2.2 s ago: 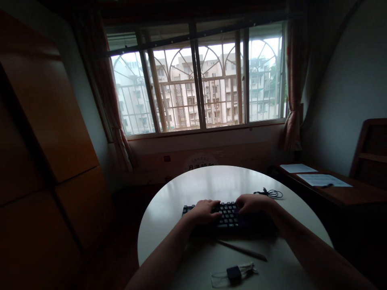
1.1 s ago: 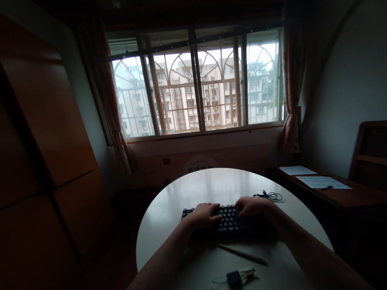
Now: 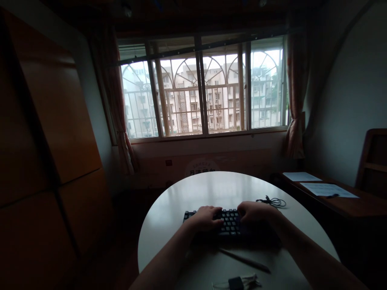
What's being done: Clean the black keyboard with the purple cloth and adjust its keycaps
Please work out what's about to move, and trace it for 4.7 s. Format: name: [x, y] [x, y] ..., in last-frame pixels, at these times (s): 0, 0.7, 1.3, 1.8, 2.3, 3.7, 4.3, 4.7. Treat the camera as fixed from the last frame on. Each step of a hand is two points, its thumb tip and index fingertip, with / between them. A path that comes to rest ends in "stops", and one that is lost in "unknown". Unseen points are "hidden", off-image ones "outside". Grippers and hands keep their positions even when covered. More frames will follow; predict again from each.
purple cloth: [241, 215] [241, 216] [241, 217] [243, 216] [251, 217] [246, 215] [248, 215] [242, 216]
right hand: [244, 223]/[240, 220] [245, 224]/[242, 220] [246, 223]/[242, 219] [248, 224]/[244, 220] [257, 224]/[255, 221] [250, 225]/[248, 221] [251, 225]/[249, 221] [246, 225]/[243, 221]

